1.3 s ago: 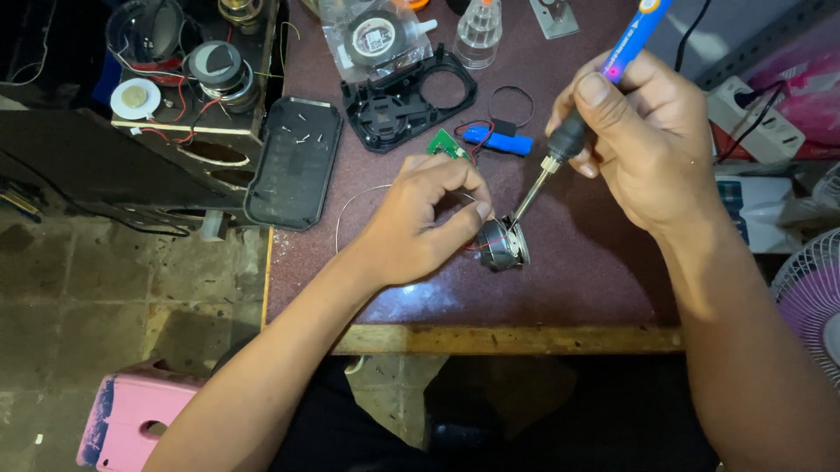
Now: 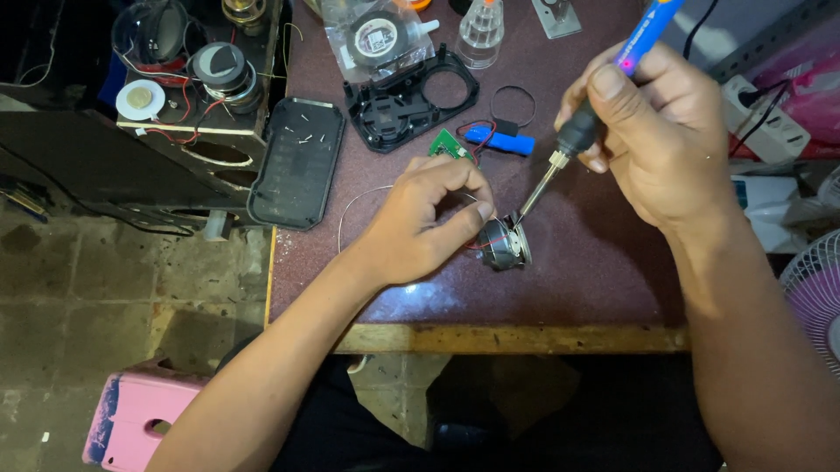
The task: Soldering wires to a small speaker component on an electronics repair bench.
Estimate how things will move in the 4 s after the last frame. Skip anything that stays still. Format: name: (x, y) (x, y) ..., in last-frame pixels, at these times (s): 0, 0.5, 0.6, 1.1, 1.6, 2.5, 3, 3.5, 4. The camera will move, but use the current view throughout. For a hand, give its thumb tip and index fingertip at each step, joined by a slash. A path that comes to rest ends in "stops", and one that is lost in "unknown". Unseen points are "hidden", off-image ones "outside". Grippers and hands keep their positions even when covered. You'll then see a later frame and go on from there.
right hand: (595, 75)/(583, 91) (580, 83)/(573, 94) (582, 85)/(573, 91) (584, 81)/(574, 92) (586, 81)/(574, 93) (581, 84)/(570, 93) (596, 75)/(586, 87) (583, 83)/(573, 95) (584, 79)/(572, 93)

